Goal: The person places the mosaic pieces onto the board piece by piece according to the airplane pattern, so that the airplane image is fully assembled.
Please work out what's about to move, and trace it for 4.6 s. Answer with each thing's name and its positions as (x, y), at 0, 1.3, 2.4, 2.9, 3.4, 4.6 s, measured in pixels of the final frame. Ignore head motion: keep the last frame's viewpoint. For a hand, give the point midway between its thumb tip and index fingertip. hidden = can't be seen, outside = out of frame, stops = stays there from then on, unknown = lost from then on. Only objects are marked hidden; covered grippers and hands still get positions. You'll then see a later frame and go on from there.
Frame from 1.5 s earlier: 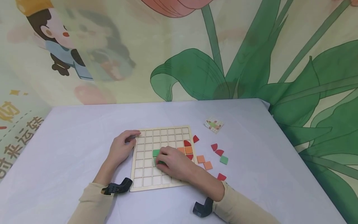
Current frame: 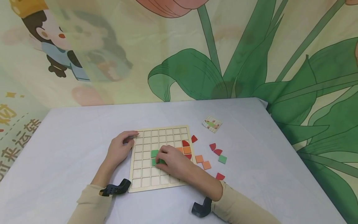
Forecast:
green square tile: (222, 159) (222, 159) (216, 150) (212, 144) (208, 138) (145, 158)
red quarter-circle tile: (218, 152) (218, 152) (211, 147) stops
right hand: (155, 166) (216, 153) (216, 152) (219, 150) (204, 141) (146, 157)

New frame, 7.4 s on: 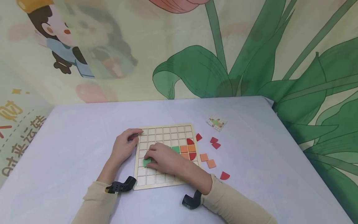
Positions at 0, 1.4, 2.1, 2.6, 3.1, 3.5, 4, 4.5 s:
right hand: (144, 164) (148, 160) (146, 161) (154, 154) (188, 137) (205, 142) (203, 157) (204, 152)

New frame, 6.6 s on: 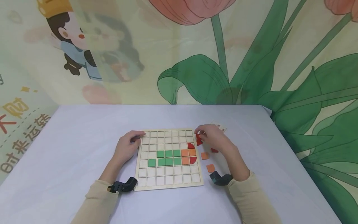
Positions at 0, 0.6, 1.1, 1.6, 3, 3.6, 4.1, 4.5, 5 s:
red quarter-circle tile: (198, 136) (155, 151) (152, 154) (152, 155) (152, 155) (152, 155) (152, 155) (152, 155) hidden
red quarter-circle tile: (199, 142) (199, 142) (199, 142) (199, 142) (199, 142) (200, 142) (200, 136) (172, 140) (147, 161)
right hand: (196, 137) (155, 150) (152, 153) (153, 154) (197, 142) (198, 143) (197, 139) (171, 141) (146, 160)

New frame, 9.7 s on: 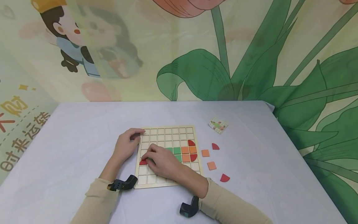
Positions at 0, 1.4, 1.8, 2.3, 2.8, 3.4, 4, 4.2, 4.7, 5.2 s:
orange square tile: (205, 153) (205, 153) (205, 153) (205, 153) (205, 153) (205, 153) (206, 153) (203, 149) (201, 142) (195, 131)
right hand: (143, 161) (143, 161) (143, 160) (144, 158) (171, 143) (209, 146) (205, 150) (203, 148) (200, 142) (192, 132)

